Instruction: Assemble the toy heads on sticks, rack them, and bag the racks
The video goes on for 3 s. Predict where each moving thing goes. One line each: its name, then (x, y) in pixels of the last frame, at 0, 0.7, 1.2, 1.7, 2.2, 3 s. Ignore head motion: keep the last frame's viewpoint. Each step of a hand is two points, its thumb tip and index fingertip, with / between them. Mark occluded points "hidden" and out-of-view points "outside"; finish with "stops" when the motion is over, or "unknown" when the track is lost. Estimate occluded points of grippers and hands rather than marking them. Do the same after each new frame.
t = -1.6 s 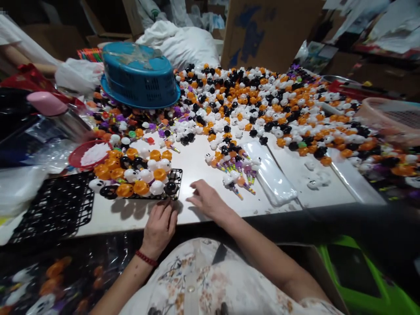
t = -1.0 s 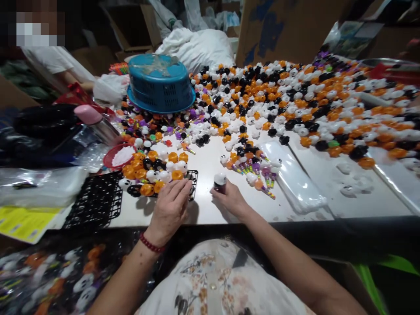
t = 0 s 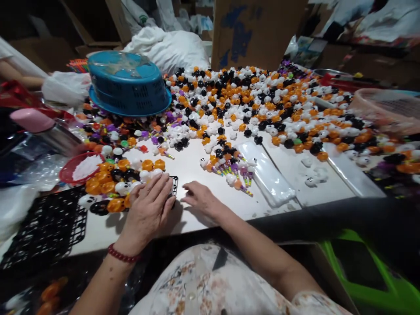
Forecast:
white skull toy on orange stick: (233, 181) (213, 194) (190, 176) (173, 176) hidden hidden
white skull toy on orange stick: (205, 164) (205, 164) (205, 164) (205, 164) (205, 164) (183, 165)
left hand: (172, 197)/(176, 181) (173, 196)/(175, 182) (171, 195)/(174, 181) (170, 196)/(173, 182) (173, 188)/(175, 173) (174, 186)/(175, 173)
right hand: (185, 198)/(181, 190) (230, 194)/(225, 192) (188, 187)/(186, 185) (175, 186)/(171, 182) (182, 185)/(180, 181) (180, 175)/(180, 174)

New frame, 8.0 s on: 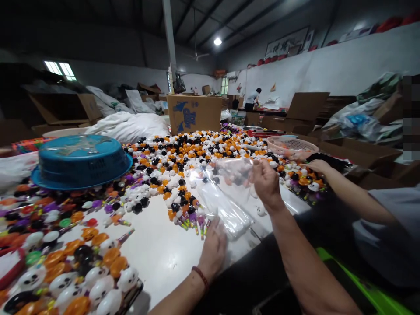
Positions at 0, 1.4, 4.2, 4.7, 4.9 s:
clear plastic bag: (226, 179) (212, 276) hidden (196, 273) (212, 264)
left hand: (227, 234)/(226, 224) (191, 259)/(191, 279) unknown
right hand: (252, 163)/(246, 165) (225, 280)/(228, 266) unknown

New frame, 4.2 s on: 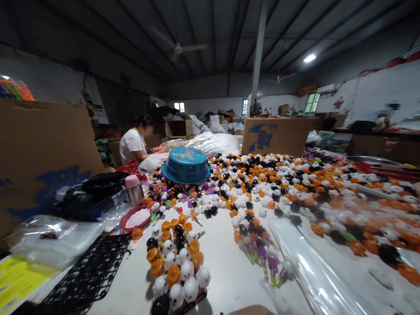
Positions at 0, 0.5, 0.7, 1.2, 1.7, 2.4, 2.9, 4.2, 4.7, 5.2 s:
clear plastic bag: hidden outside outside outside outside outside outside outside (270, 296) (221, 186)

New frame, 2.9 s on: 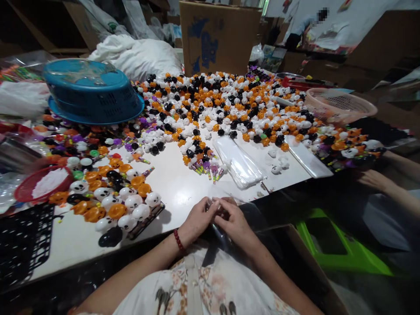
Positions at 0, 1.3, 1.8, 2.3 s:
clear plastic bag: (223, 227) (213, 205) (199, 194) (137, 110)
left hand: (220, 203)/(217, 209) (201, 193)/(193, 203) (162, 168)/(165, 179) (96, 156)/(45, 118)
right hand: (214, 216)/(211, 201) (230, 184)/(237, 189) unknown

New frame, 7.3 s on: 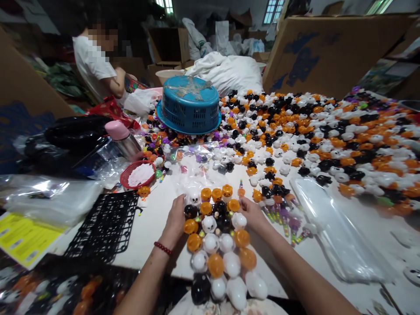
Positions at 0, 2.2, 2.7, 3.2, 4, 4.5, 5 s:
clear plastic bag: (207, 179) hidden hidden (210, 180) (204, 187) (204, 188) (213, 197)

